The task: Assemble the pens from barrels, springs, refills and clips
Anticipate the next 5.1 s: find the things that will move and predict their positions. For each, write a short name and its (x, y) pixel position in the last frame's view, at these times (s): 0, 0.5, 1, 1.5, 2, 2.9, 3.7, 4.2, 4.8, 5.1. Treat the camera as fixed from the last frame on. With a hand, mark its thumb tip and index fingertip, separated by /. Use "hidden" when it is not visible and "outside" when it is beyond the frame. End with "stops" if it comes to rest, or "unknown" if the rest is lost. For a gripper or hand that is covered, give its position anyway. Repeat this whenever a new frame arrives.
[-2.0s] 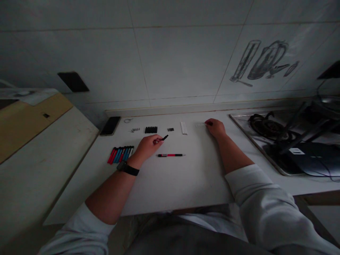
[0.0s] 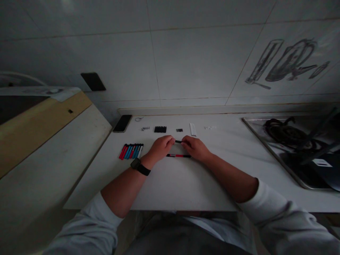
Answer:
black pen grip section: (178, 142) (180, 140) (179, 142) (179, 142) (179, 142) (175, 134) (166, 129) stops
red pen barrel with clip: (175, 156) (175, 156) (175, 156) (175, 156) (175, 156) (175, 156) (175, 156) (175, 156) (176, 156) (178, 140)
left hand: (174, 140)/(173, 145) (169, 136)/(169, 140) (143, 126)/(145, 127) (145, 130)/(146, 130) (153, 129)/(155, 127) (174, 139)/(178, 131) (166, 134)/(167, 127) (167, 134)/(169, 127) (164, 135)/(169, 131) (170, 128)/(172, 128)
right hand: (182, 144)/(183, 145) (183, 143)/(183, 141) (182, 145)/(182, 143) (183, 144)/(182, 143) (184, 143)/(180, 141) (183, 138)/(181, 136) (183, 142)/(179, 140) (180, 152)/(178, 149) (181, 157)/(182, 156) (183, 144)/(182, 144)

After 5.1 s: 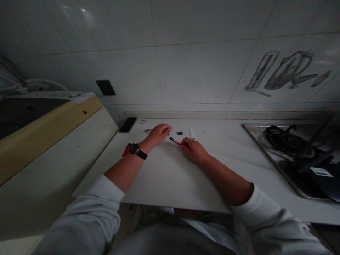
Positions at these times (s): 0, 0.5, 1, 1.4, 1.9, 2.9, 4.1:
red pen barrel with clip: (176, 142) (171, 140) (172, 143) (172, 142) (173, 143) (170, 138) (155, 141)
black pen grip section: hidden (183, 143) (184, 143) (184, 143) (184, 145) (189, 144) (190, 144)
left hand: (170, 130)/(172, 130) (170, 141)/(171, 140) (171, 143)/(171, 143) (171, 142)/(171, 142) (172, 143)/(172, 143) (169, 140)/(170, 138) (156, 136)/(158, 135)

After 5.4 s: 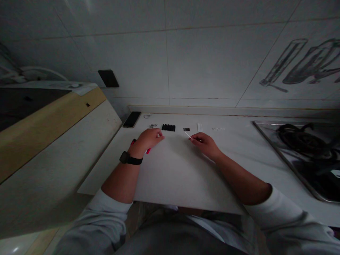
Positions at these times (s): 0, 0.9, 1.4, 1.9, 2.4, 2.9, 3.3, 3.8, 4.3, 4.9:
black pen grip section: (199, 140) (188, 142) (187, 144) (186, 143) stops
white pen refill: (188, 135) (197, 133) (198, 132) (208, 130) (203, 130) stops
left hand: (164, 137)/(162, 138) (186, 146)/(186, 144) (185, 148)/(190, 142) (183, 148)/(189, 142) (183, 148)/(188, 142) (183, 149)/(189, 142) (183, 149)/(189, 142) (183, 149)/(189, 143) (183, 148)/(189, 142) (183, 147)/(187, 140)
right hand: (190, 139)/(190, 140) (196, 133)/(196, 135) (197, 131)/(197, 132) (208, 131)/(208, 128) (206, 137)/(203, 134) (205, 137)/(203, 134) (204, 136)/(202, 134) (205, 137)/(203, 134) (196, 136)/(195, 135) (196, 129)/(195, 129)

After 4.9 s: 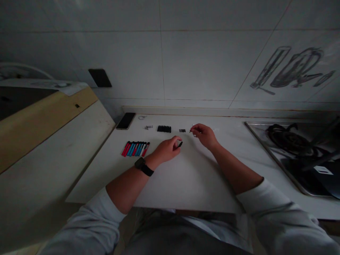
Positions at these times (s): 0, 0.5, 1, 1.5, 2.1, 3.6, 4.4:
black pen grip section: (180, 145) (179, 144) (179, 142) (183, 142) (186, 141) (184, 141) (183, 142)
left hand: (179, 149)/(183, 142) (179, 149)/(182, 142) (179, 147)/(180, 142) (179, 142)/(180, 142) (179, 140)/(176, 145) (172, 133)/(166, 142) (149, 126)/(147, 129)
right hand: (192, 130)/(191, 130) (187, 128)/(186, 128) (188, 126)/(187, 129) (184, 140)/(185, 146) (182, 142)/(185, 141) (184, 144)/(185, 141) (183, 145)/(183, 143)

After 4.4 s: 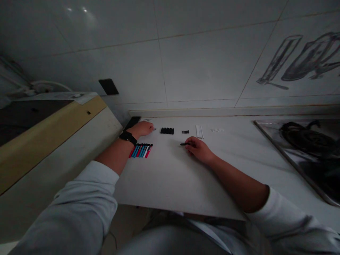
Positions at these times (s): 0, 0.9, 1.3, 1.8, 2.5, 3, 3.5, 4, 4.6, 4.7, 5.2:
black pen grip section: (184, 144) (184, 145) (186, 144) (187, 143) (176, 130) stops
left hand: (153, 129)/(151, 131) (156, 130)/(152, 130) (165, 128)/(165, 126) (184, 149)/(191, 142) (175, 135)/(178, 127) (174, 135)/(176, 129) (173, 134)/(176, 128) (151, 128)/(150, 123) (152, 132)/(150, 127) (152, 132)/(150, 127) (167, 127)/(164, 125)

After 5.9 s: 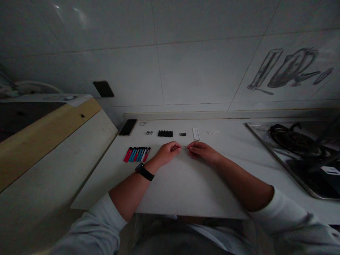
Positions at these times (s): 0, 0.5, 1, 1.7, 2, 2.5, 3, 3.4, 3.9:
left hand: (180, 150)/(180, 150) (180, 147)/(178, 152) (176, 148)/(179, 150) (179, 147)/(176, 154) (177, 148)/(178, 152) (176, 149)/(178, 151) (177, 147)/(179, 145) (150, 129)/(149, 130) (151, 151)/(147, 152)

